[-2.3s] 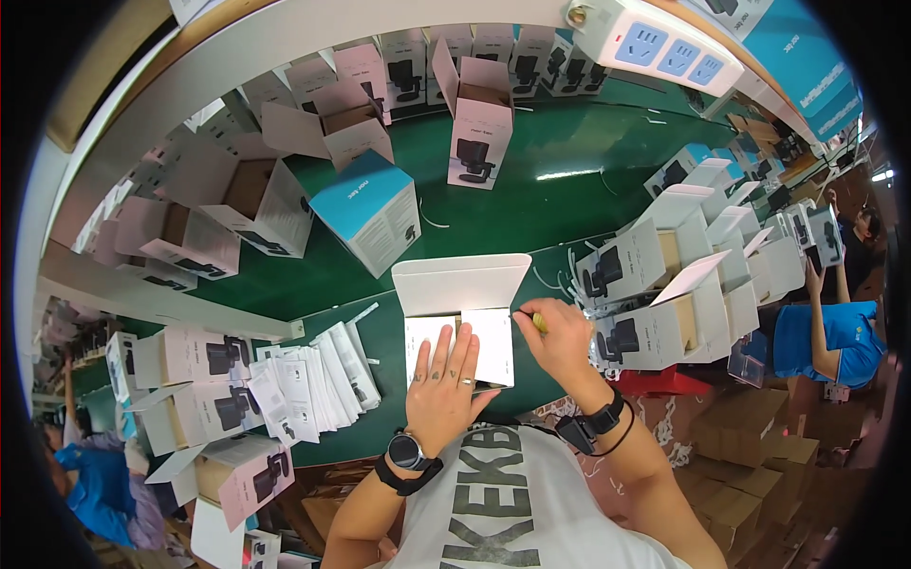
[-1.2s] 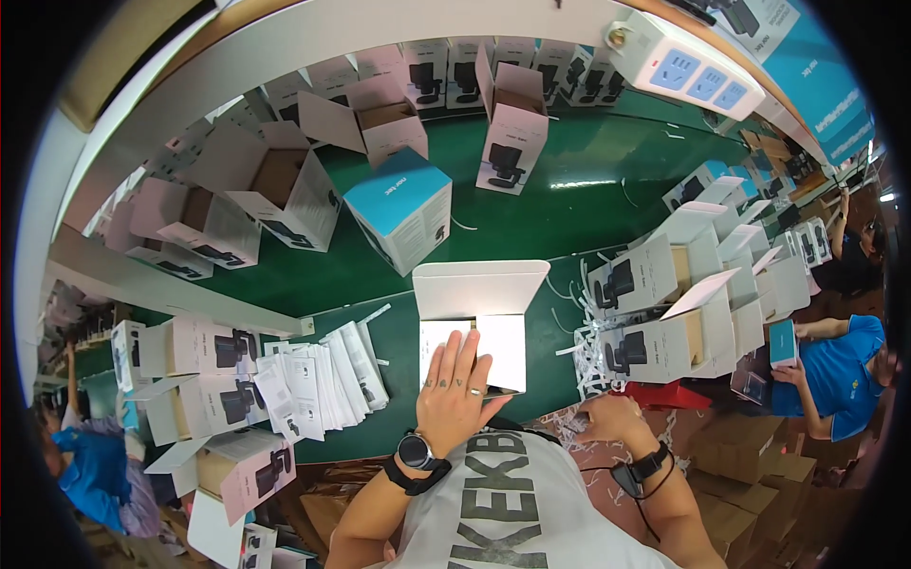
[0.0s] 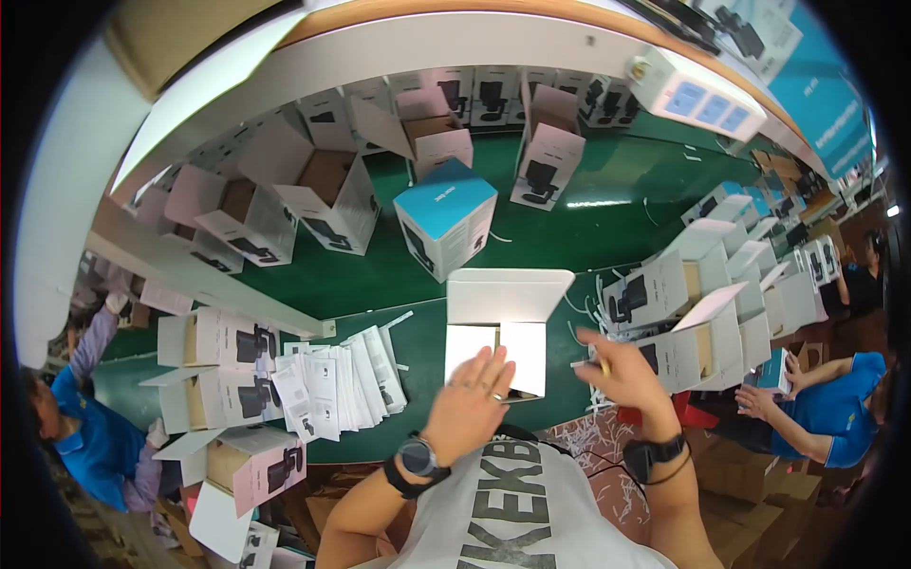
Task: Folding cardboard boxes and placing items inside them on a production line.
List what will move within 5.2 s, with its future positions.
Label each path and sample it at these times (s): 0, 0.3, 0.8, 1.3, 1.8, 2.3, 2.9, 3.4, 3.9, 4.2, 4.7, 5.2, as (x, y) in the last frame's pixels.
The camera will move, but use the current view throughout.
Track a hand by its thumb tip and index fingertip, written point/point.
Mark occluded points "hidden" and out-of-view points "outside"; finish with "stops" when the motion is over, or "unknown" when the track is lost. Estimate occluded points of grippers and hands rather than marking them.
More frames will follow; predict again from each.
white carton with blue lid: (498, 344) (502, 361) (505, 367) (501, 361) (519, 360) (629, 217) (669, 208) stops
white carton with blue lid: (548, 154) (548, 154) (548, 154) (548, 154) (548, 154) (548, 154) (595, 176) (565, 353) (507, 360) (507, 360) (507, 353) (494, 349)
yellow utility knife: (604, 366) (590, 367) hidden hidden hidden hidden hidden hidden (596, 385) (565, 421) (573, 353) (564, 381)
folded white instruction leaflet: hidden hidden hidden hidden hidden hidden hidden (320, 388) (295, 417) (460, 455) (495, 360) hidden
left hand: (499, 401)/(508, 363) (492, 405)/(486, 357) (472, 415)/(478, 390) (518, 412)/(529, 371) (502, 411)/(516, 352) (628, 235)/(619, 193) (557, 173)/(561, 170) (384, 370)/(371, 345) (328, 397)/(297, 385) (475, 468)/(394, 430) (507, 391)/(488, 342) (485, 385)/(456, 342)
right hand: (584, 361)/(582, 339) (555, 367)/(553, 331) (541, 403)/(548, 376) (532, 411)/(530, 390) (543, 402)/(538, 388) (624, 412)/(621, 409) (594, 420)/(588, 415) (585, 365)/(592, 338) (589, 374)/(580, 357) (562, 394)/(553, 389) (560, 331)/(549, 325) (549, 361)/(544, 358)

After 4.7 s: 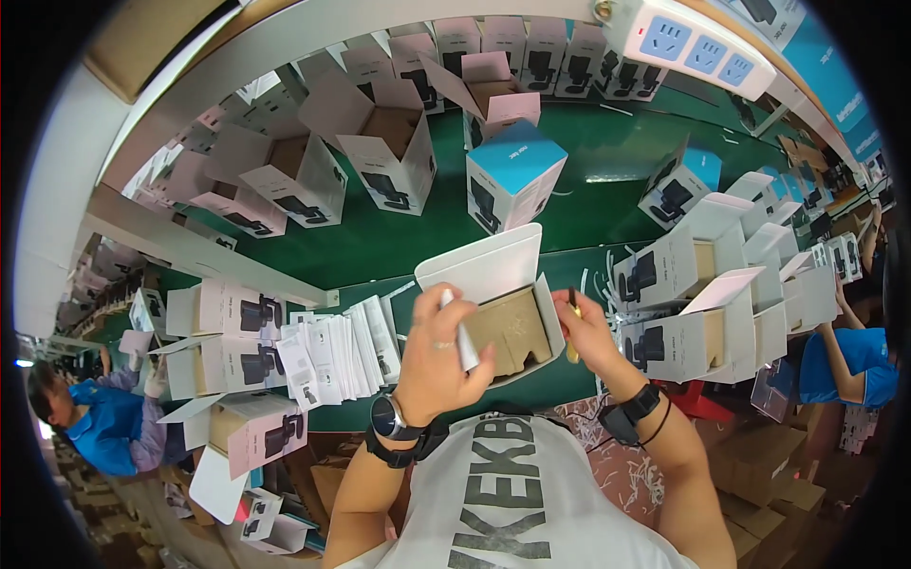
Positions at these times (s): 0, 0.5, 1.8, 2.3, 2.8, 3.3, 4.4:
white carton with blue lid: (498, 324) (490, 321) (500, 317) (502, 321) (500, 317) (505, 316) (478, 335)
yellow utility knife: (572, 330) (561, 360) (565, 333) (577, 308) (567, 309) (554, 311) (564, 331)
left hand: (486, 364)/(463, 309) (472, 357)/(441, 309) (529, 376)/(531, 327) (531, 378)/(534, 328) (529, 376)/(528, 327) (509, 381)/(515, 350) (473, 395)/(492, 353)
right hand: (559, 305)/(548, 298) (546, 337)/(543, 333) (550, 329)/(556, 324) (551, 313)/(562, 308) (568, 380)/(575, 371) (486, 306)/(483, 299) (535, 299)/(533, 273)

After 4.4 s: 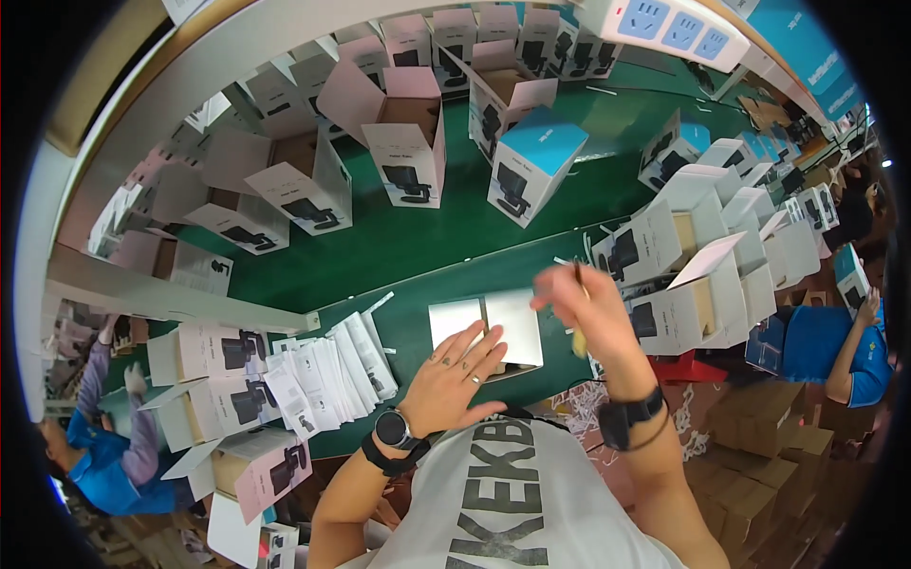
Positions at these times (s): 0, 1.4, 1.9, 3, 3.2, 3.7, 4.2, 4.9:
white carton with blue lid: (487, 336) (463, 337) (456, 350) (445, 358) (441, 358) (435, 357) (436, 359) (428, 356)
yellow utility knife: (579, 320) hidden (536, 382) hidden hidden hidden hidden hidden
left hand: (490, 397)/(505, 352) (443, 389)/(461, 352) (423, 406)/(399, 326) (417, 410)/(418, 387) (416, 415)/(417, 386) (439, 401)/(442, 356) (430, 404)/(414, 334) (444, 380)/(439, 315)
right hand: (547, 292)/(540, 266) (505, 376)/(504, 353) (510, 384)/(511, 358) (494, 395)/(495, 371) (489, 397)/(488, 371) (475, 398)/(471, 381) (467, 320)/(467, 304) (471, 306)/(467, 297)

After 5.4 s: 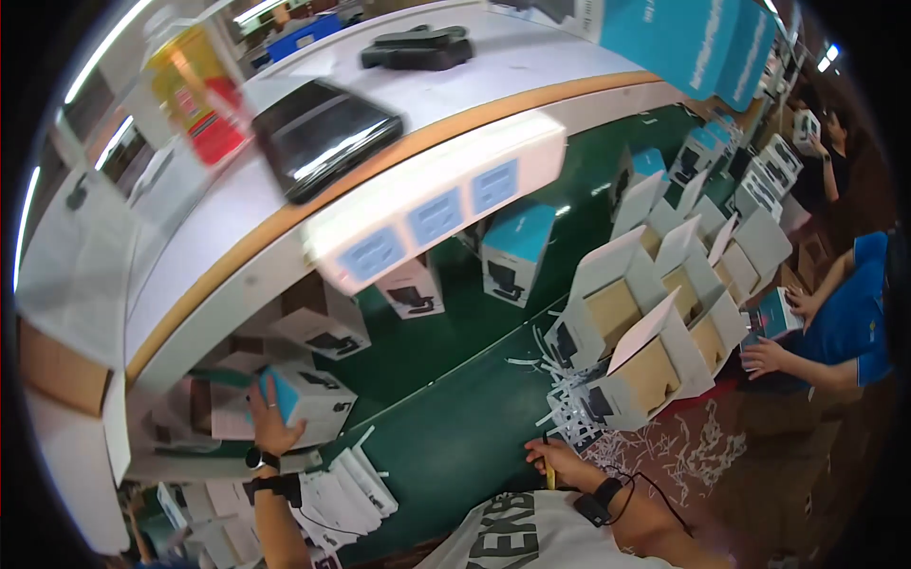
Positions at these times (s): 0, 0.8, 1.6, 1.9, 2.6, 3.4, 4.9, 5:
white carton with blue lid: hidden hidden (480, 420) (444, 454) (431, 464) (426, 467) (426, 459) (427, 458)
white carton with blue lid: (517, 253) (609, 197) (582, 235) stops
yellow utility knife: (549, 471) hidden hidden hidden (552, 424) (504, 459) (476, 428) (476, 426)
left hand: (309, 424)/(284, 382) (574, 206)/(555, 188) (395, 477)/(378, 455) (328, 509)/(303, 511) (350, 517)/(342, 521) (408, 505)/(367, 481) (474, 499)/(435, 464) (473, 499)/(435, 464)
right hand: (533, 448)/(525, 451) (570, 463)/(562, 460) (510, 429)/(517, 401) (496, 460)/(496, 431) (530, 431)/(522, 421) (481, 459)/(481, 445) (461, 436)/(470, 432) (460, 434)/(468, 431)

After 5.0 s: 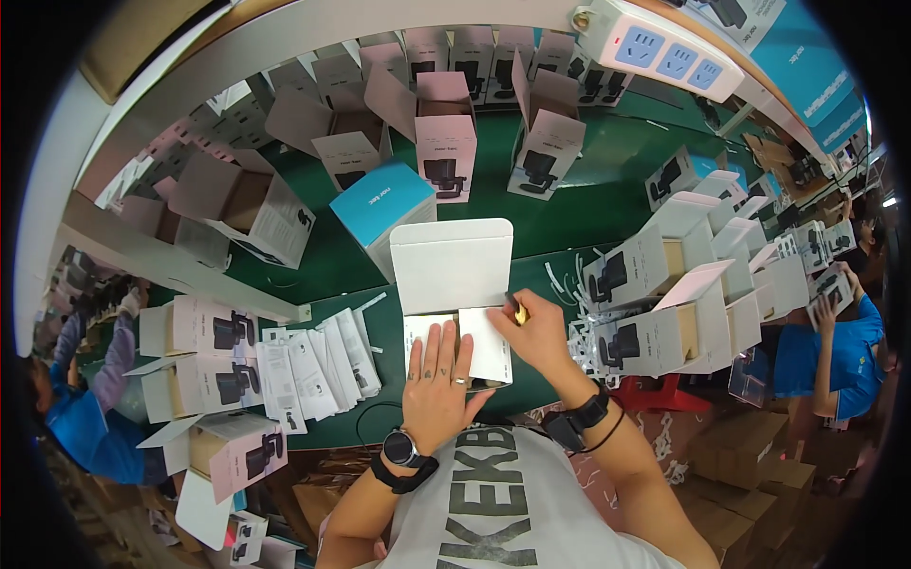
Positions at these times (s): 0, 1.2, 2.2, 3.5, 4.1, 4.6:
white carton with blue lid: (457, 330) (450, 332) (427, 334) (410, 339) (395, 363) (394, 356)
yellow utility knife: (520, 312) hidden hidden (527, 314) (474, 403) (468, 404)
left hand: (490, 393)/(467, 337) (465, 398)/(464, 360) (452, 403)/(454, 370) (429, 396)/(434, 361) (391, 405)/(384, 369) (386, 405)/(384, 373)
right hand: (499, 314)/(510, 314) (454, 335)/(452, 324) (417, 323)/(417, 318) (510, 311)/(514, 290) (447, 400)/(454, 378) (447, 395)/(450, 381)

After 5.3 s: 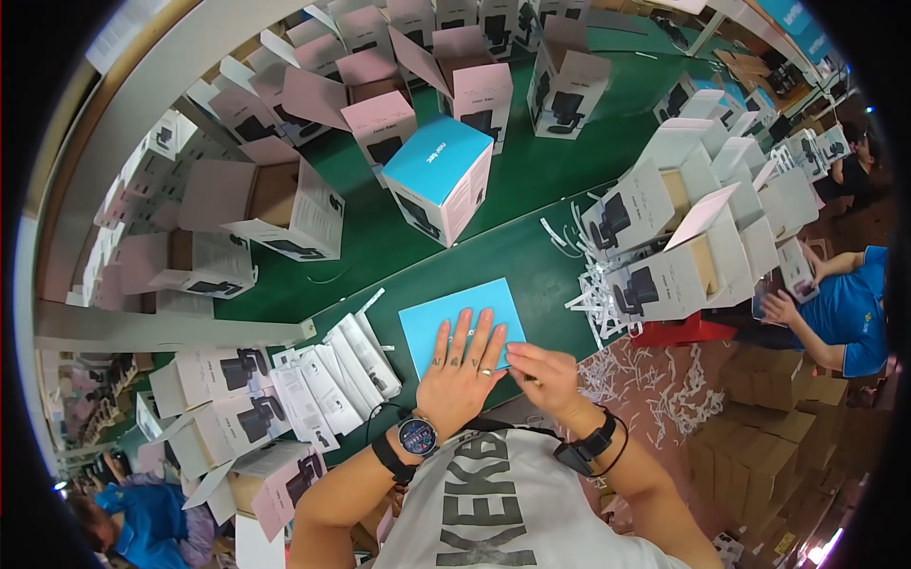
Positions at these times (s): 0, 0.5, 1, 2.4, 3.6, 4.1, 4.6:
white carton with blue lid: (438, 179) (438, 179) (438, 179) (478, 172) (635, 116) hidden hidden
white carton with blue lid: (463, 331) (481, 347) (638, 175) (705, 72) (705, 72) hidden hidden
yellow utility knife: hidden hidden (609, 383) (595, 352) (628, 355) (569, 276) hidden
left hand: (498, 372)/(502, 324) (477, 372)/(466, 306) (579, 232)/(566, 175) (537, 128)/(524, 87) (617, 120)/(620, 85) (428, 150)/(409, 131) (369, 206)/(350, 192)
right hand: (513, 372)/(510, 358) (511, 369)/(511, 357) (606, 356)/(597, 360) (587, 349)/(579, 348) (623, 343)/(614, 343) (551, 270)/(546, 267) (572, 143)/(579, 138)

